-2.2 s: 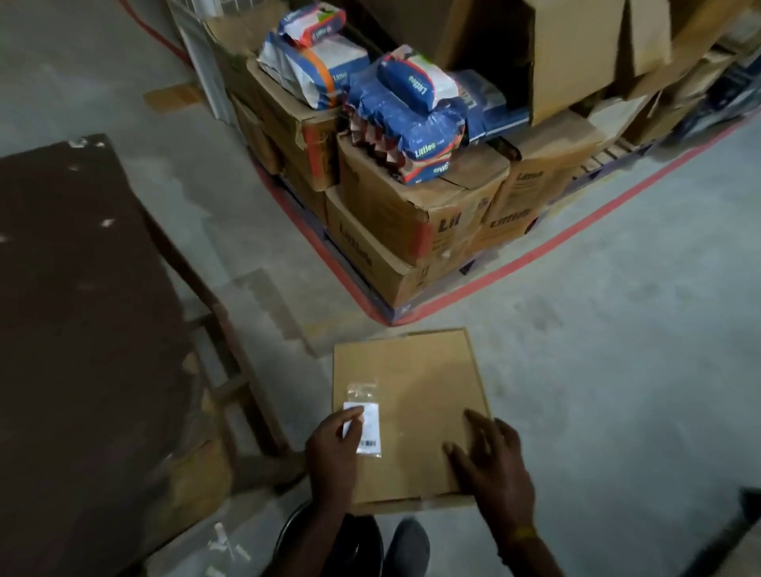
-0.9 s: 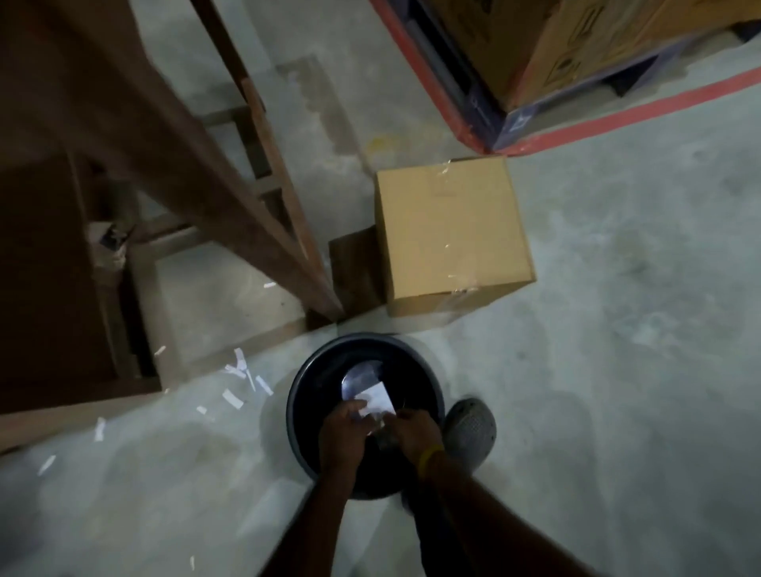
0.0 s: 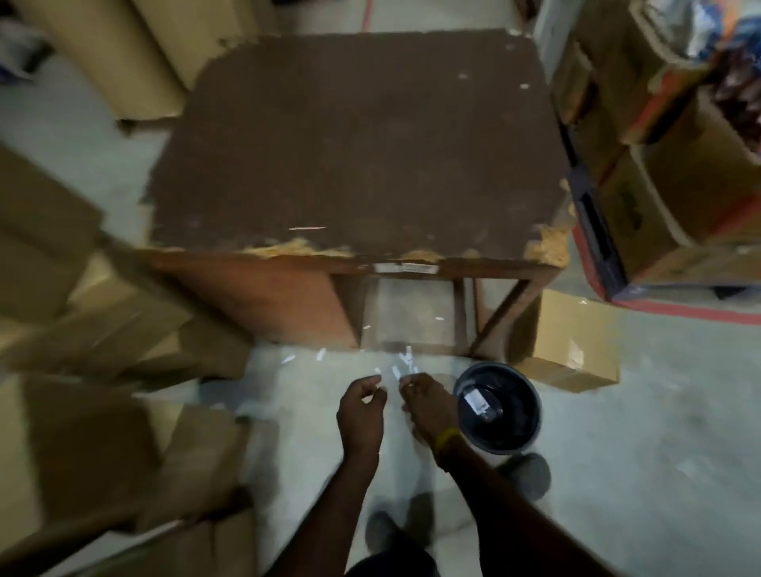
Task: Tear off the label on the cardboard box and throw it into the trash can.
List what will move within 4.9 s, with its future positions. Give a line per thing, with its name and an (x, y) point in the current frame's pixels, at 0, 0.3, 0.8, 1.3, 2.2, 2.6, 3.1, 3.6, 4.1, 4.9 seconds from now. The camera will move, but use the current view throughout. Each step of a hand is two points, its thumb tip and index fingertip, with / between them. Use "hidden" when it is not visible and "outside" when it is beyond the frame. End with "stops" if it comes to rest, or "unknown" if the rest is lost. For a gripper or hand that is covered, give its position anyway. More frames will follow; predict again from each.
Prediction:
brown cardboard box: (42, 232) (42, 232) (42, 232) (42, 232) outside (162, 94) (292, 105) (277, 83) stops
left hand: (381, 393)/(383, 381) (241, 396)/(240, 380) outside outside outside outside (203, 42)/(205, 35) (217, 30)/(221, 11) stops
right hand: (402, 385)/(398, 389) (273, 387)/(266, 387) (36, 283)/(32, 282) outside outside outside (284, 49)/(308, 43) (256, 25)/(258, 12) (254, 21)/(260, 13) (256, 24)/(264, 15)

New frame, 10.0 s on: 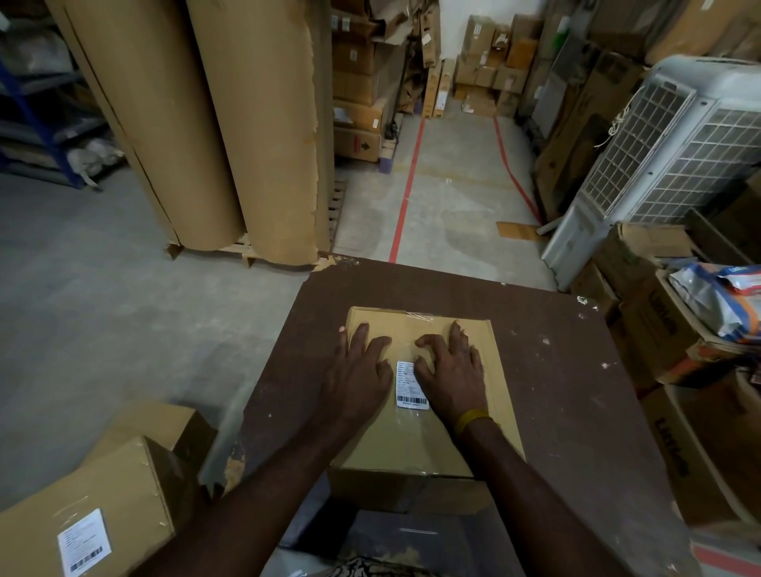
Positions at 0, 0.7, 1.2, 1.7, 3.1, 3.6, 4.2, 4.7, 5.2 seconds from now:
left hand: (385, 360)/(384, 334) (385, 360)/(385, 334) (386, 360)/(385, 333) (385, 360)/(385, 334) (385, 360)/(385, 334) (385, 360)/(384, 333) (386, 360)/(385, 334) (387, 361)/(386, 334) (395, 363)/(399, 348)
right hand: (420, 357)/(420, 343) (420, 357)/(421, 349) (420, 358)/(419, 342) (419, 356)/(420, 342) (420, 357)/(419, 341) (420, 355)/(420, 342) (424, 346)/(425, 346) (429, 353)/(426, 353) (437, 356)/(434, 350)

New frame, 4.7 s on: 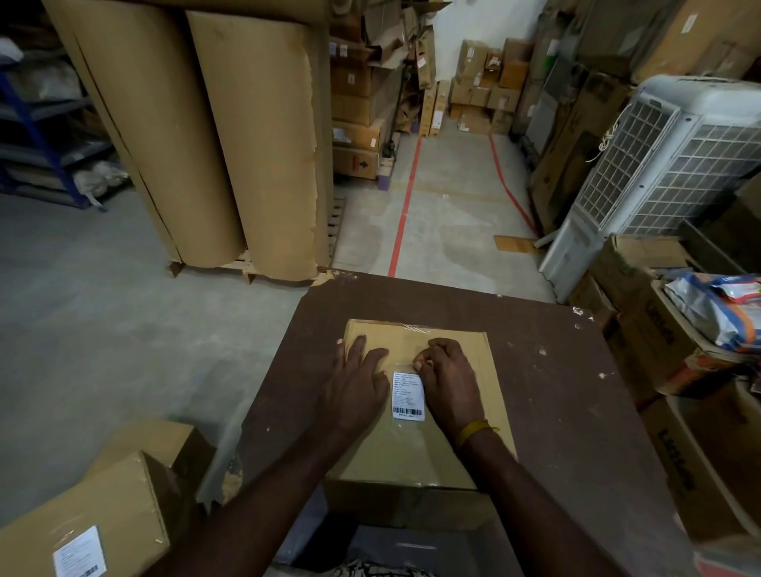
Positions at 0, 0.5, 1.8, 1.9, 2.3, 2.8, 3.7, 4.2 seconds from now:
white barcode label with clear tape: (408, 396) (410, 392) (398, 368) (386, 357) (372, 351) stops
left hand: (382, 371)/(381, 345) (390, 373)/(394, 359) (389, 364)/(393, 369) (376, 354)/(383, 353) (363, 349)/(362, 338) (367, 345)/(367, 332) (366, 351)/(373, 340) (369, 353)/(377, 342)
right hand: (423, 363)/(421, 364) (430, 366)/(427, 360) (436, 377)/(444, 349) (429, 390)/(432, 361) (416, 446)/(409, 392) (408, 442)/(405, 389) (380, 417)/(400, 371) (381, 409)/(405, 367)

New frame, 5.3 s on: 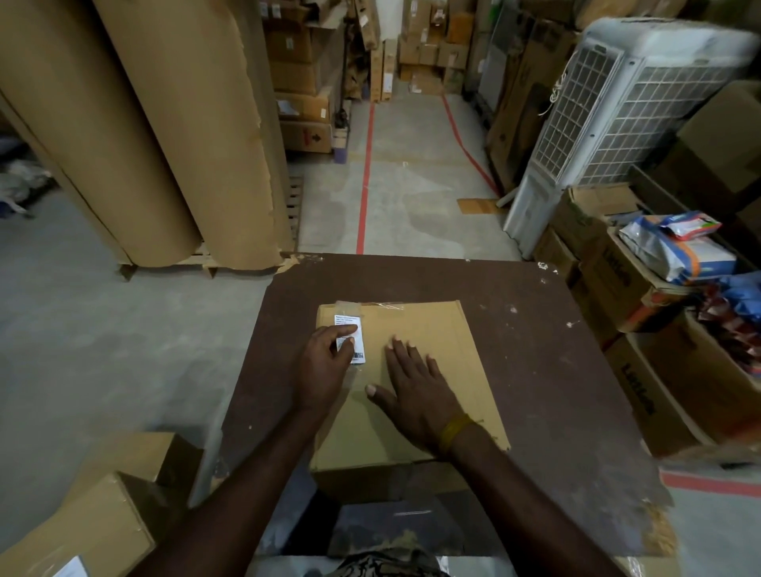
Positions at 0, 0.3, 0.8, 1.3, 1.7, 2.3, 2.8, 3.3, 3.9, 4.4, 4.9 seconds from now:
left hand: (346, 341)/(351, 327) (347, 343)/(353, 329) (346, 343)/(353, 329) (345, 344)/(352, 329) (344, 343)/(350, 328) (343, 342)/(352, 328) (348, 342)/(354, 329) (351, 342)/(358, 331) (348, 343)/(357, 330) (350, 343)/(359, 331) (357, 353)/(360, 341)
right hand: (370, 386)/(389, 343) (378, 414)/(390, 364) (380, 430)/(391, 372) (384, 439)/(389, 378) (373, 393)/(388, 347) (379, 431)/(380, 371) (383, 411)/(385, 359) (395, 380)/(403, 341) (388, 400)/(396, 349) (428, 343)/(450, 305) (450, 361)/(468, 320)

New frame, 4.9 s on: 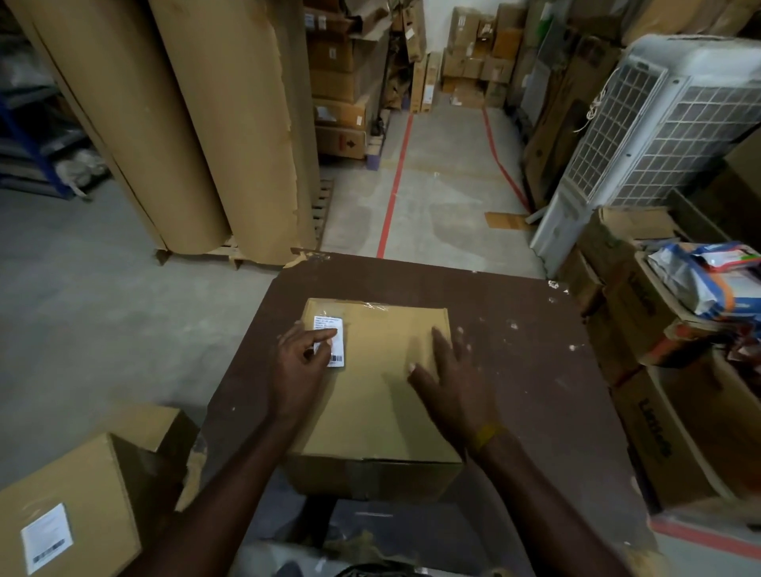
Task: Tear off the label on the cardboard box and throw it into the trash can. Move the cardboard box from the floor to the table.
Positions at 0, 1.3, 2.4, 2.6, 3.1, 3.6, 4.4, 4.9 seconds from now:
brown cardboard box: (376, 394) outside outside outside outside outside hidden hidden
white barcode label with clear tape: (328, 341) outside outside outside outside outside hidden hidden
left hand: (324, 345)/(330, 334) outside outside outside outside outside outside unknown
right hand: (412, 363)/(440, 325) outside outside outside outside outside outside unknown

